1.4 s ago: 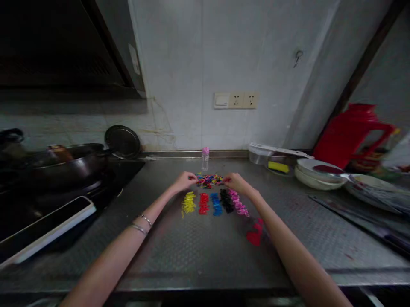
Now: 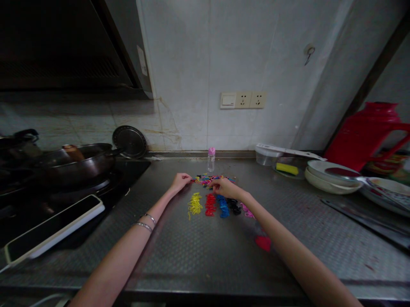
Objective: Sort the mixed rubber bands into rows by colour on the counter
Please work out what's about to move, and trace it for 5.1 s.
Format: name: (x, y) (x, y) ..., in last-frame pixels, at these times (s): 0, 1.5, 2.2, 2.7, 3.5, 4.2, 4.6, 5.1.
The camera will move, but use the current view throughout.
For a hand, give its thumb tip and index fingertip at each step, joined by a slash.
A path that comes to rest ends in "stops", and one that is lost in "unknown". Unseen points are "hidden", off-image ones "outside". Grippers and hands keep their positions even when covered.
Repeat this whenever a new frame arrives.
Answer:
blue rubber band: hidden (211, 184) (222, 192) hidden hidden hidden hidden hidden
left hand: (191, 179)/(192, 180) (211, 185)/(212, 187) (222, 193)/(223, 193) (213, 192)/(211, 192) (220, 187)/(220, 188) (204, 180)/(204, 183) (198, 180)/(198, 182) (194, 180)/(193, 183)
right hand: (217, 189)/(209, 188) (230, 183)/(224, 183) (231, 182)/(226, 181) (232, 182)/(227, 181) (234, 181)/(229, 179) (231, 185)/(231, 185) stops

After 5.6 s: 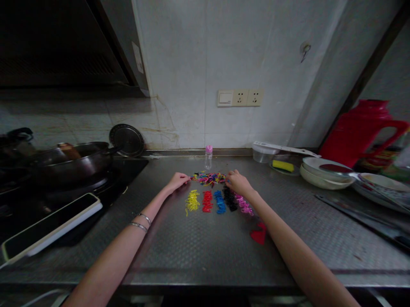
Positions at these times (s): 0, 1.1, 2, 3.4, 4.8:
red rubber band: hidden hidden hidden (207, 178) (208, 189)
left hand: (191, 178)/(190, 182) (210, 183)/(211, 181) (207, 176)/(208, 176) (207, 179)/(209, 179) (206, 189)/(208, 190)
right hand: (227, 183)/(226, 183) (228, 181)/(227, 183) (228, 182)/(226, 182) (218, 181)/(215, 175) (219, 180)/(215, 175)

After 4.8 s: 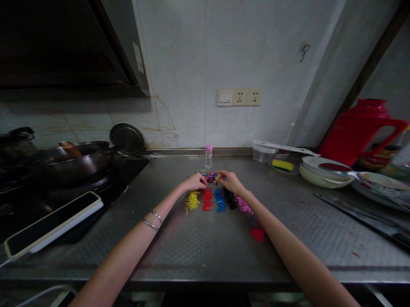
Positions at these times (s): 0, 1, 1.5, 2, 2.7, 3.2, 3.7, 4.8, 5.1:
yellow rubber band: (217, 177) (190, 182) hidden hidden hidden hidden hidden hidden hidden
left hand: (206, 188)/(208, 188) (190, 175)/(192, 175) (189, 179)/(189, 179) (188, 179)/(189, 180) (206, 183)/(207, 185) (198, 178)/(199, 181) (193, 176)/(195, 179) (193, 177)/(194, 180) (199, 178)/(199, 180)
right hand: (219, 179)/(215, 174) (195, 187)/(186, 179) (224, 177)/(219, 171) (231, 178)/(227, 174) (228, 179)/(226, 179) (226, 182)/(225, 181) (225, 179)/(224, 181) (226, 180)/(226, 182) (234, 178)/(233, 180)

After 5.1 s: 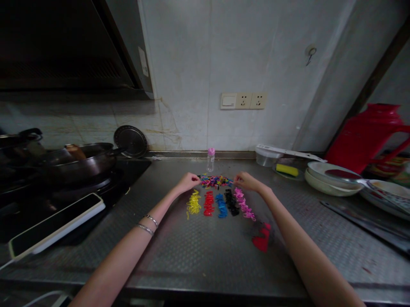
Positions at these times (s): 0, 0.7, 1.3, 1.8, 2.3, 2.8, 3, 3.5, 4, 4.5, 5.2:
yellow rubber band: hidden (209, 183) (207, 183) (196, 188) (195, 190) hidden hidden hidden hidden hidden hidden
left hand: (201, 182)/(201, 184) (208, 188)/(208, 188) (207, 188)/(208, 189) (195, 188)/(196, 189) (194, 188)/(195, 188) (193, 188)/(195, 189) (192, 186)/(194, 187) (191, 185)/(192, 186) (187, 183)/(189, 185) stops
right hand: (236, 182)/(235, 185) (238, 181)/(237, 182) (233, 182)/(230, 182) (219, 189)/(217, 187) (216, 188)/(214, 184) (224, 184)/(218, 181) (230, 183)/(225, 181) (232, 188)/(227, 189) (234, 182)/(232, 182) (233, 186)/(233, 186) (223, 191)/(222, 193)

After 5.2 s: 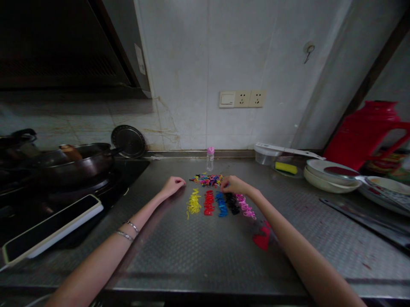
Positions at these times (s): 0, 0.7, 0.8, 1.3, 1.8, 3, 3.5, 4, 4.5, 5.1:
black rubber band: hidden hidden hidden hidden hidden (219, 180) (228, 186) hidden hidden hidden
left hand: (184, 182)/(186, 185) (184, 183)/(186, 185) (184, 183)/(186, 185) (186, 184)/(188, 185) (204, 184)/(206, 183) (219, 182)/(220, 182) (226, 187)/(229, 186) (195, 176)/(195, 177) (188, 175)/(188, 176) (189, 176)/(188, 177)
right hand: (223, 190)/(221, 192) (227, 184)/(220, 184) (228, 183)/(221, 182) (232, 186)/(225, 187) (234, 180)/(228, 180) (233, 179)/(229, 180) (235, 179)/(231, 180) (233, 183)/(230, 181) (231, 182)/(231, 182) (221, 188)/(219, 189)

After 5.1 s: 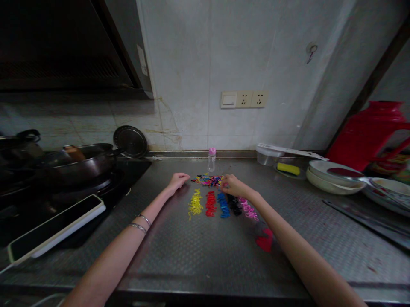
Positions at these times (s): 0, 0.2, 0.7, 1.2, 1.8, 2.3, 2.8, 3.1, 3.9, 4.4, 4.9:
yellow rubber band: hidden hidden hidden (198, 182) (196, 189) (197, 188) (196, 190) hidden hidden hidden hidden
left hand: (191, 177)/(190, 178) (191, 177)/(190, 178) (193, 182)/(195, 181) (197, 183)/(199, 183) (196, 187)/(196, 188) (197, 187)/(198, 188) (196, 189)/(196, 191) (193, 185)/(193, 187) (190, 183)/(190, 185) stops
right hand: (222, 189)/(221, 190) (223, 187)/(220, 189) (231, 181)/(228, 181) (229, 181)/(228, 182) (230, 182)/(228, 182) (230, 183)/(229, 184) (230, 184)/(229, 185) (228, 184)/(227, 183) (221, 187)/(222, 188) (239, 179)/(238, 180) (241, 185)/(240, 185)

